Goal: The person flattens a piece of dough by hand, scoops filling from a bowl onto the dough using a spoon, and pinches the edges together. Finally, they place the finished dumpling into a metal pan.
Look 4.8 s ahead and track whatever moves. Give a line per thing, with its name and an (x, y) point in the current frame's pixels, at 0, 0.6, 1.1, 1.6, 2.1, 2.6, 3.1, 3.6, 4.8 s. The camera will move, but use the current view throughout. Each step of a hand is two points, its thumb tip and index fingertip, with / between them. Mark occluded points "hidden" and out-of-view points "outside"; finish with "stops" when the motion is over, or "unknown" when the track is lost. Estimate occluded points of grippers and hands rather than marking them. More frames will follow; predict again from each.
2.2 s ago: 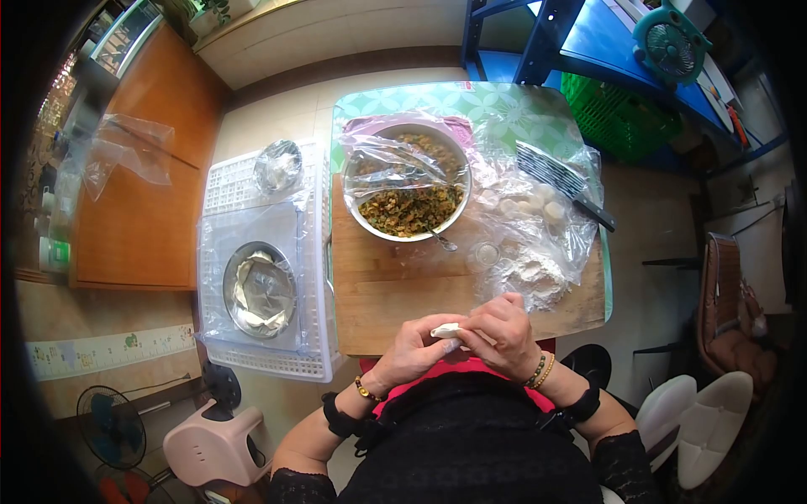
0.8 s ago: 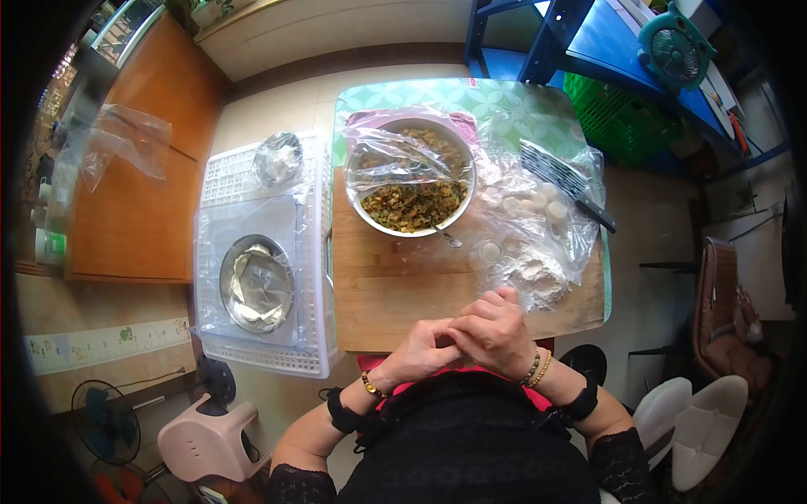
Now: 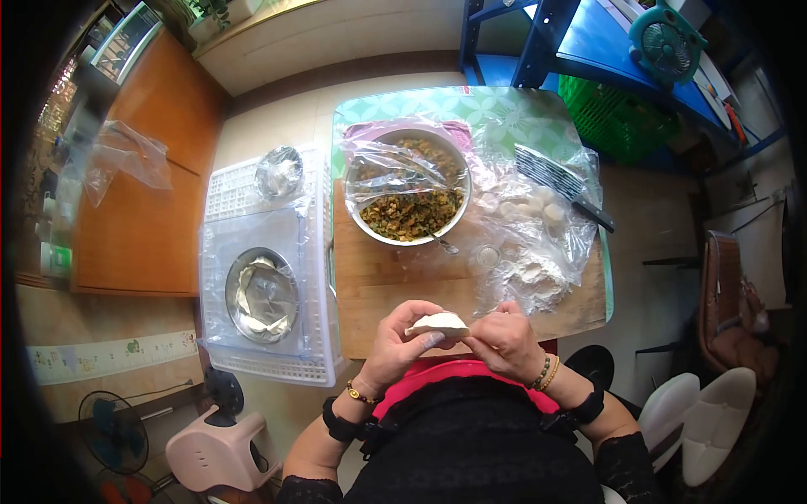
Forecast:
folded white dumpling: (438, 325) (456, 341) (468, 365) (467, 376) (461, 379) (459, 370) (457, 362) (451, 361) (441, 356)
left hand: (438, 333)/(443, 306) (433, 331)/(462, 327) (440, 338)/(484, 349) (452, 345)/(489, 360) (452, 341)/(488, 371) (447, 331)/(484, 364) (419, 324)/(471, 349) (426, 326)/(473, 348) (402, 324)/(454, 341)
right hand: (462, 345)/(473, 340) (475, 346)/(482, 341) (485, 367)/(492, 360) (479, 374)/(484, 370) (466, 379)/(470, 370) (453, 382)/(455, 368) (484, 377)/(489, 356) (466, 370)/(470, 358) (465, 362)/(469, 359)

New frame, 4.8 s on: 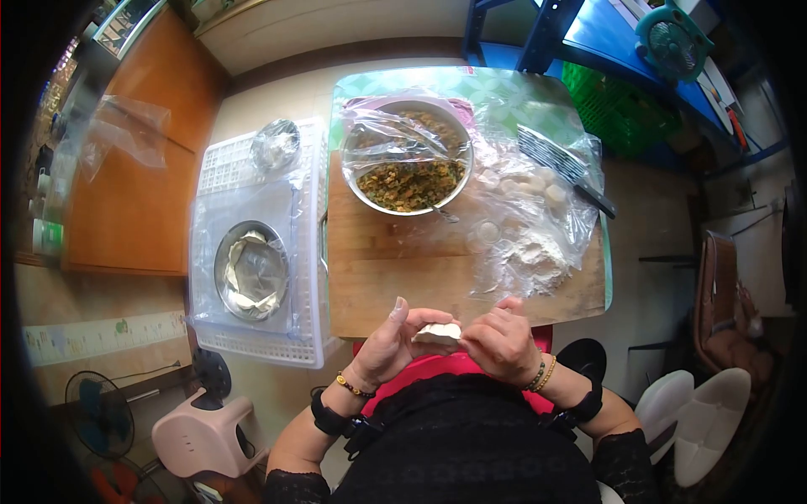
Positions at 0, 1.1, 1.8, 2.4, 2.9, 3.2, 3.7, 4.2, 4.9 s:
folded white dumpling: (438, 333) (263, 294) (251, 255) (269, 238) (258, 236) (265, 243) (268, 243) (274, 248) (274, 249)
left hand: (397, 296)/(451, 318) (270, 291)/(275, 290) (259, 263)/(259, 254) (274, 259)/(276, 256) (265, 253)/(264, 240) (272, 248)/(271, 261) (275, 247)/(276, 258) (279, 261)/(281, 261) (260, 253)/(260, 243)
right hand: (463, 340)/(468, 336) (434, 319)/(431, 310) (419, 291)/(414, 284) (419, 285)/(415, 281) (419, 284)/(416, 280) (421, 284)/(417, 280) (421, 285)/(420, 281) (428, 289)/(426, 285) (522, 264)/(521, 265)

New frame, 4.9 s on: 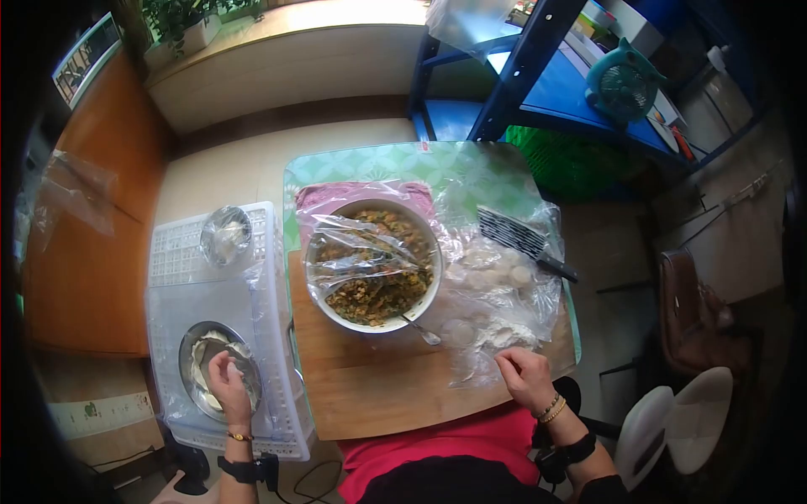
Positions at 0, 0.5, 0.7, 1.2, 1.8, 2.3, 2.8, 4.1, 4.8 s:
clear plastic cup: (456, 334) (456, 334) (456, 334) (456, 334) (456, 334) (496, 318) (527, 370) (505, 376) (505, 377)
small round piece of dough: hidden hidden hidden hidden (481, 340) (481, 340) (477, 363) (474, 364) (470, 368)
left hand: (230, 364)/(228, 353) (392, 388)/(396, 381) (413, 376)/(418, 370) (407, 378)/(410, 372) (433, 383)/(433, 376) (470, 363)/(464, 345) (472, 363)/(463, 357) (469, 373)/(467, 359) (462, 363)/(457, 354)
right hand: (500, 359)/(499, 358) (494, 310)/(494, 289) (495, 306)/(492, 298) (482, 318)/(491, 318) (472, 350)/(479, 319) (505, 314)/(501, 310) (563, 365)/(513, 363) (521, 377)/(492, 370) (523, 376)/(493, 371)

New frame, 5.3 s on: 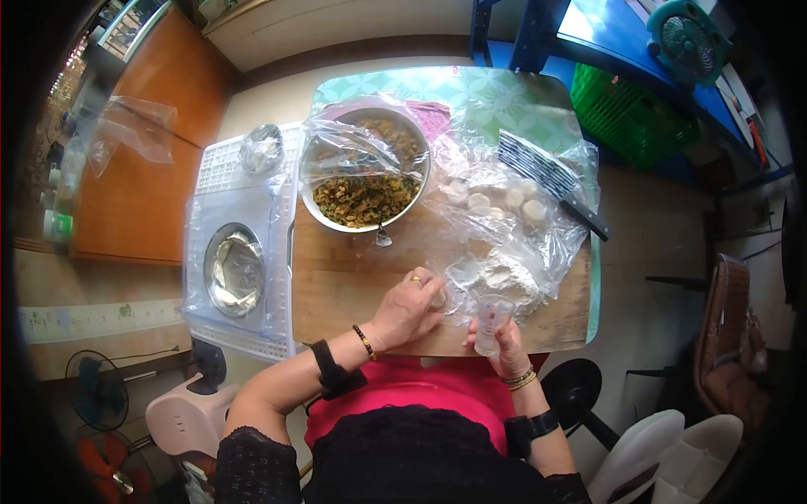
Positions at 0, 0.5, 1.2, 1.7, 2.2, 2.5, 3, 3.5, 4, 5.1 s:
small round piece of dough: (438, 299) (425, 298) (407, 298) (411, 296) (412, 294) (410, 296) (412, 296) hidden hidden (406, 301)
left hand: (442, 309)/(442, 292) (441, 313)/(448, 300) (411, 304)/(405, 282) (416, 302)/(406, 282) (418, 302)/(411, 287) (419, 300)/(410, 284) (428, 305)/(419, 268) (440, 303)/(431, 258) (431, 268)/(420, 236) (419, 277)/(409, 262)

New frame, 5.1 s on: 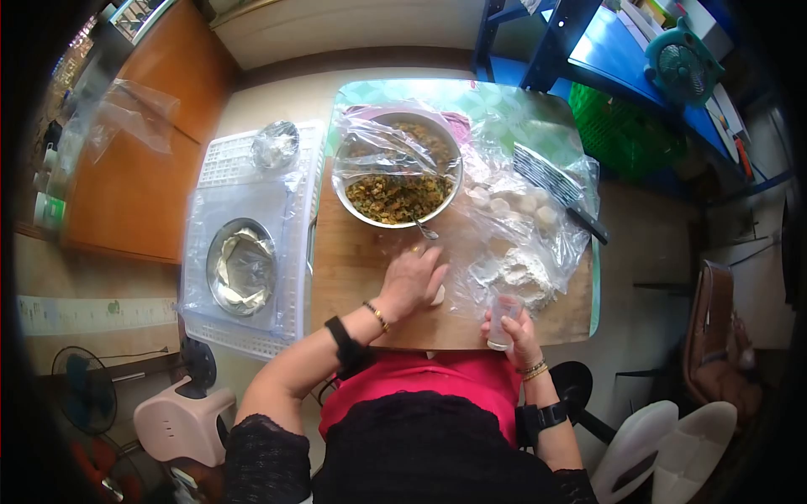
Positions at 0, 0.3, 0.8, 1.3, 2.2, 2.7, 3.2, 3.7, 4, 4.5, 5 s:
clear plastic cup: (503, 323) (498, 324) (501, 324) (502, 322) (427, 301) (448, 272) (444, 277) (433, 286) (456, 261) (445, 254) (431, 286)
small round piece of dough: (438, 295) (439, 292) hidden hidden (389, 305) (429, 297) (423, 297) (433, 293) (440, 290) (424, 288) (427, 287)
left hand: (448, 272)/(437, 259) (443, 306)/(437, 286) (468, 324)/(467, 273) (471, 289)/(460, 249) (383, 304)/(389, 296) (422, 309)/(418, 292) (424, 315)/(413, 298) (411, 308)/(402, 289) (428, 302)/(429, 284) (424, 326)/(429, 312) (429, 360)/(431, 320)
right hand: (502, 318)/(499, 297) (492, 322)/(494, 299) (498, 317)/(497, 300) (500, 315)/(500, 293) (420, 319)/(414, 282) (439, 283)/(456, 242) (426, 277)/(444, 237) (420, 283)/(432, 243) (449, 270)/(468, 227) (434, 269)/(452, 232) (424, 285)/(430, 246)

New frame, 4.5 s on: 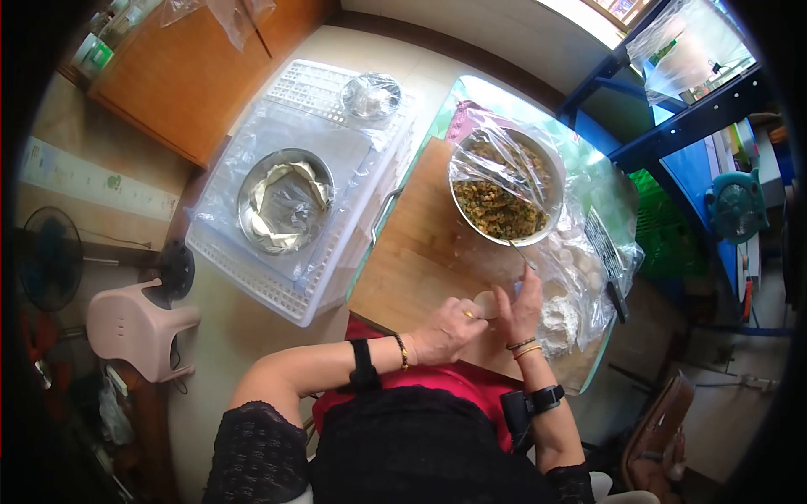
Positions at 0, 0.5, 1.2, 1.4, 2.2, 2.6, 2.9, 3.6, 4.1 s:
clear plastic cup: (511, 280) (490, 303) (557, 312) (535, 311) (494, 321) (525, 283) (497, 321) (521, 279) (517, 278)
small round piece of dough: (485, 304) (482, 302) (517, 329) (499, 315) (486, 304) (488, 300) (491, 303) (490, 302) (484, 300)
left hand: (472, 337)/(482, 326) (458, 369)/(473, 333) (488, 365)/(510, 333) (473, 354)/(498, 322) (465, 363)/(477, 326) (477, 346)/(484, 305) (472, 369)/(484, 332) (474, 359)/(485, 323) (469, 356)/(481, 316)
right hand: (495, 289)/(527, 263) (480, 299)/(506, 267) (545, 320)/(579, 300) (525, 324)/(559, 298) (484, 310)/(512, 276) (511, 287)/(543, 260) (485, 314)/(510, 281) (502, 286)/(535, 259) (501, 286)/(528, 257)

